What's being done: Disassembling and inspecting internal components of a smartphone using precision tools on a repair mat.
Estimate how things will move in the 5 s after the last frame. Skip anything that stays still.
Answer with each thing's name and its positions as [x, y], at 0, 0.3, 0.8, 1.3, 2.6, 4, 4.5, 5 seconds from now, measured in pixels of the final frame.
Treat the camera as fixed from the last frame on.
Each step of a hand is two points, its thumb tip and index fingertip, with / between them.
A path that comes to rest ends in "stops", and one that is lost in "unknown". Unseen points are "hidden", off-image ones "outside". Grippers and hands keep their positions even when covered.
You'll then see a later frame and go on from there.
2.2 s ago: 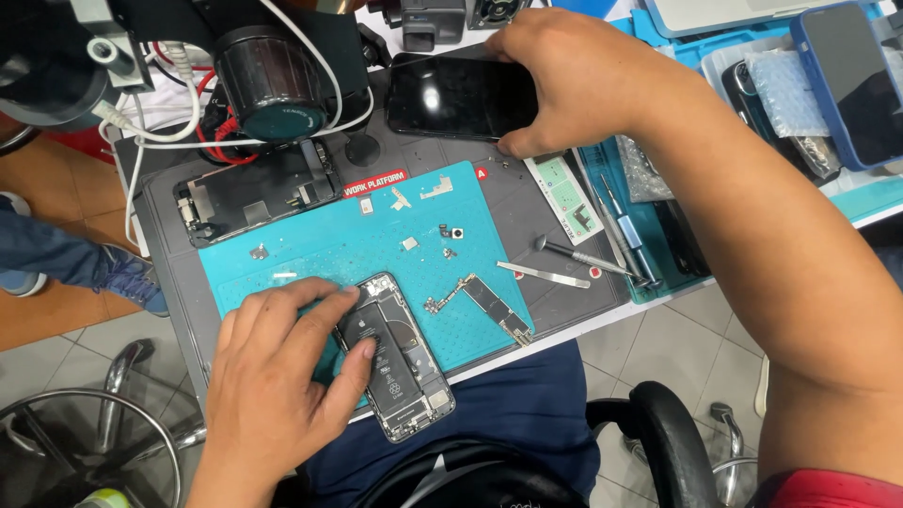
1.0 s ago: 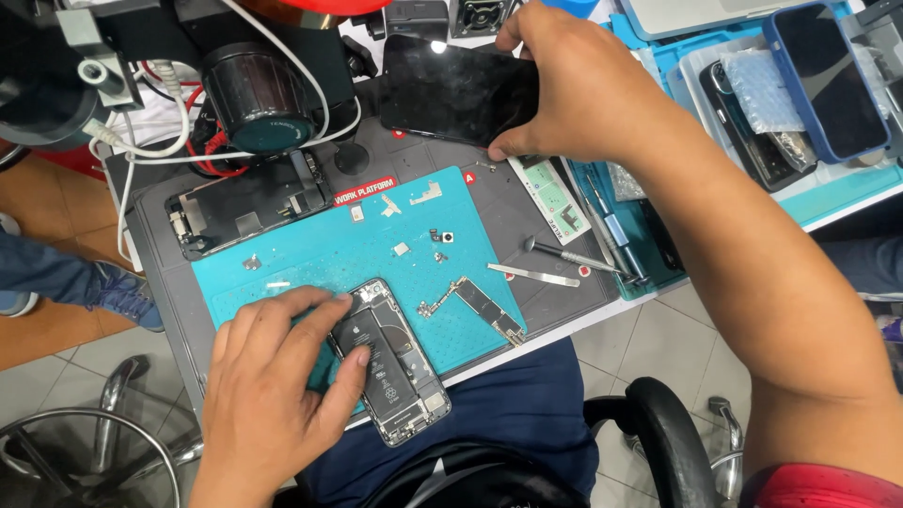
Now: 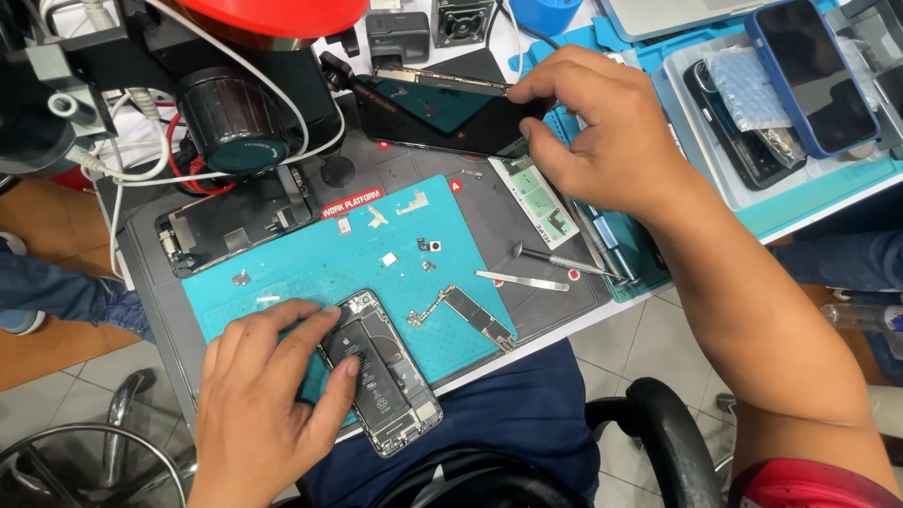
black smartphone with loose screen: [446, 113] [445, 111] [450, 108] [455, 106] [441, 109] [409, 144] stops
left hand: [351, 362]/[336, 312] [352, 364]/[337, 314] [352, 359]/[337, 312] [352, 358]/[339, 310] [349, 358]/[333, 312] [331, 361]/[321, 318] [319, 358]/[311, 332] [329, 358]/[322, 326]
right hand: [530, 119]/[517, 98] [546, 120]/[520, 114] [546, 139]/[547, 138] [545, 151]/[546, 150] [549, 97]/[553, 91] [570, 145]/[569, 132] [451, 453]/[448, 416] [431, 445]/[436, 422]

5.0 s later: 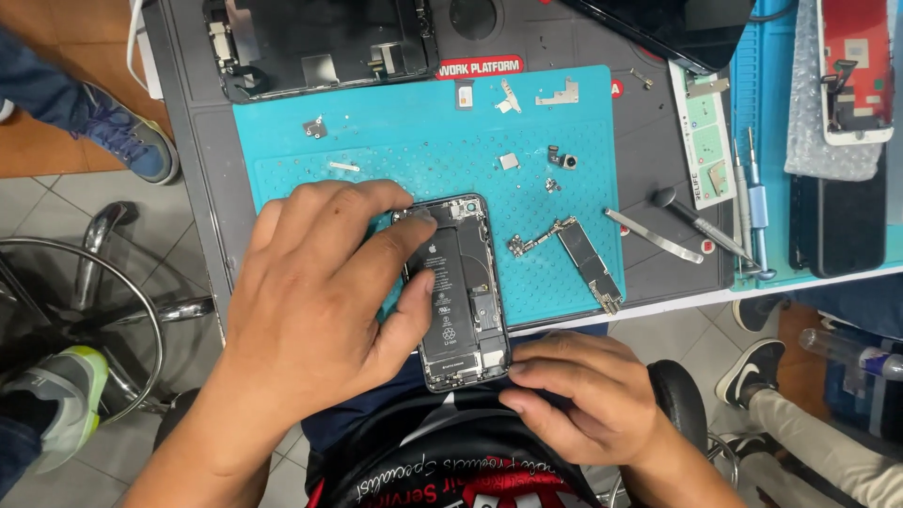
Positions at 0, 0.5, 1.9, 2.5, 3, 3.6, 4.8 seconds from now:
L-shaped phone logic board: [586, 258] [586, 258] [583, 177] [540, 202] [546, 217] [554, 232] [533, 235]
left hand: [430, 272]/[423, 228] [470, 300]/[459, 228] [518, 207]/[531, 196] [481, 185]/[470, 63] [484, 199]/[469, 73] [484, 218]/[463, 91] [490, 226]/[505, 206]
right hand: [506, 398]/[518, 375] [589, 316]/[629, 286] [643, 196]/[674, 135] [600, 232]/[620, 156] [605, 238]/[630, 175] [620, 254]/[638, 191] [590, 247]/[618, 203]

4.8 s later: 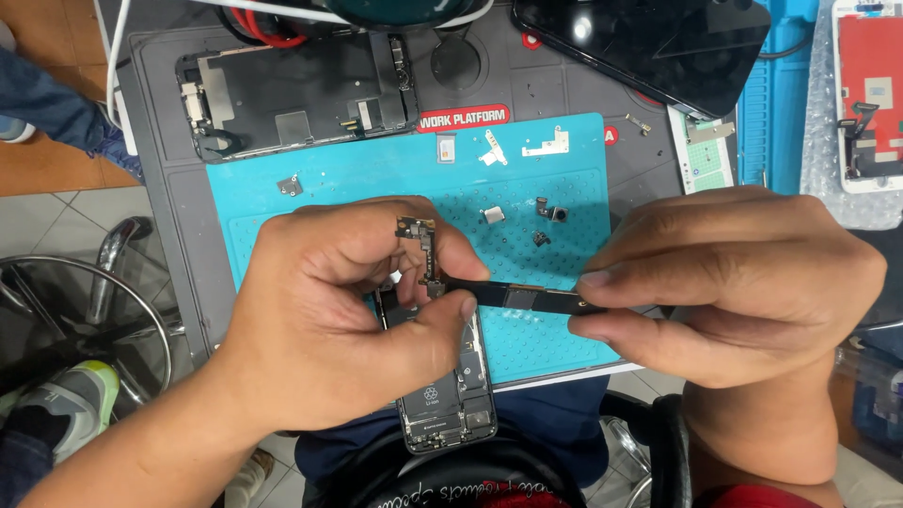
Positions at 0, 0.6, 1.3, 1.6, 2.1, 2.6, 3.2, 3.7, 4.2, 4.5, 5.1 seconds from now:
L-shaped phone logic board: [512, 296] [512, 289] [528, 290] [533, 299] [532, 305] [525, 297] [514, 265] [527, 286] [534, 300] [538, 304] [541, 320]
left hand: [460, 298]/[472, 282] [472, 296]/[475, 280] [450, 289]/[502, 263] [409, 282]/[477, 241] [507, 324]/[505, 283] [497, 314]/[500, 286] [456, 261]/[452, 252] [447, 263]/[460, 273] [451, 280]/[468, 288] [456, 291]/[469, 299] [462, 312]/[474, 312]
right hand: [566, 323]/[596, 279] [579, 307]/[591, 257] [592, 314]/[617, 277] [603, 324]/[626, 283] [586, 326]/[604, 290] [557, 311]/[580, 274] [577, 281]/[594, 251] [595, 307]/[619, 276] [602, 320]/[623, 294] [603, 323]/[623, 295] [591, 347]/[619, 297]

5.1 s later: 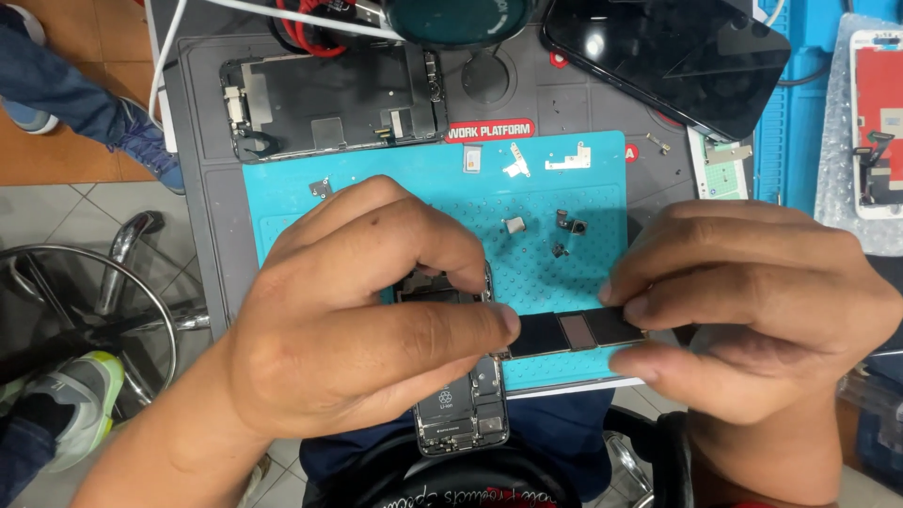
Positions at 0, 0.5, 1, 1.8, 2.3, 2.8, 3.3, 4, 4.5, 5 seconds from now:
L-shaped phone logic board: [569, 332] [569, 346] [569, 343] [564, 321] [561, 323] [575, 275] [588, 226] [611, 201] [628, 198] [627, 207]
left hand: [497, 320]/[507, 321] [491, 321]/[509, 279] [489, 310]/[514, 277] [517, 342]/[511, 297] [509, 350]/[512, 312] [477, 262]/[504, 244] [477, 258]/[479, 220] [451, 260]/[456, 244] [462, 345]/[437, 281] [461, 341]/[447, 285]
right hand: [614, 360]/[642, 313] [612, 359]/[654, 320] [614, 361]/[665, 329] [592, 335]/[645, 305] [591, 342]/[638, 308] [633, 282]/[644, 236] [642, 253]/[682, 210] [639, 250]/[695, 190] [657, 255]/[716, 193] [656, 261]/[717, 200]

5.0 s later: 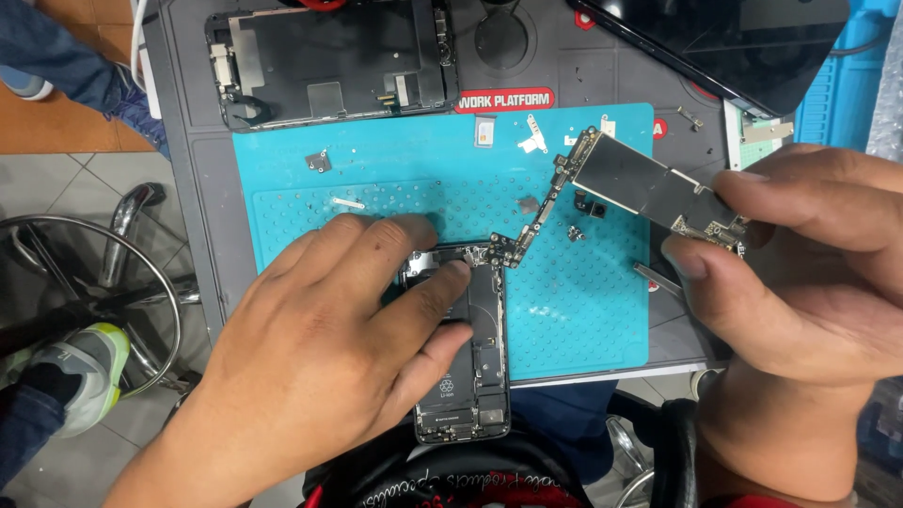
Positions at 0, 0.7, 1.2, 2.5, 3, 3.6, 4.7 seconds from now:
L-shaped phone logic board: [650, 189] [645, 192] [640, 194] [575, 251] [606, 208] [571, 253] [562, 255]
left hand: [465, 332]/[452, 271] [464, 329]/[459, 266] [466, 328]/[460, 263] [338, 243]/[377, 208] [334, 265]/[330, 246] [451, 339]/[452, 292] [447, 344]/[441, 300]
right hand: [679, 249]/[753, 183] [676, 252]/[749, 186] [672, 249]/[745, 185] [619, 278]/[659, 222] [644, 252]/[698, 194] [608, 274]/[651, 223] [612, 289]/[647, 232]

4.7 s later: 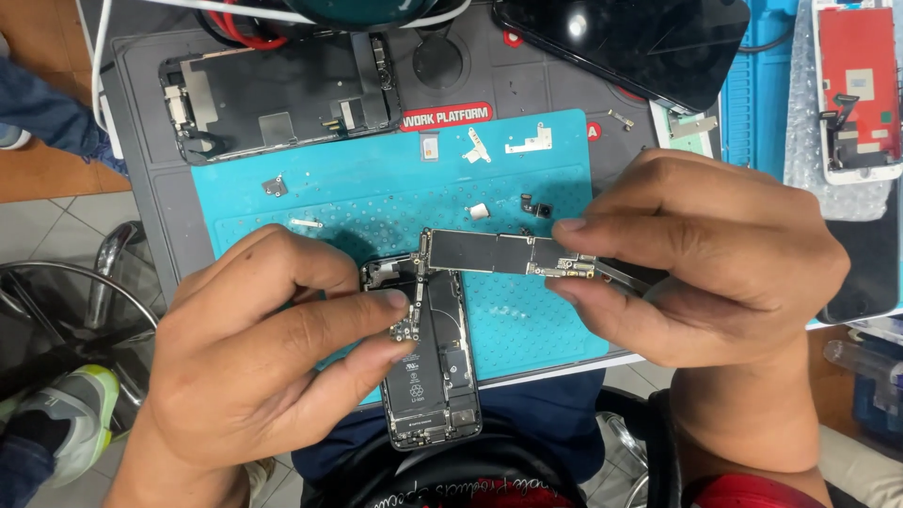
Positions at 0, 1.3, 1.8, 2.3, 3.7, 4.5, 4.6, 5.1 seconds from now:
L-shaped phone logic board: [499, 254] [488, 304] [508, 349] [495, 362] [481, 366] [479, 352] [475, 356] [466, 359]
left hand: [399, 345]/[392, 304] [406, 343]/[375, 260] [447, 366]/[486, 346] [446, 386]/[461, 378] [414, 399]/[444, 384] [442, 358]/[430, 335] [443, 364]/[421, 312] [424, 382]/[403, 286]
right hand: [550, 282]/[574, 226] [550, 314]/[549, 283] [543, 360]/[533, 323] [539, 373]/[532, 327] [544, 373]/[543, 342] [536, 374]/[542, 341] [535, 373]/[541, 339] [553, 363]/[547, 332]

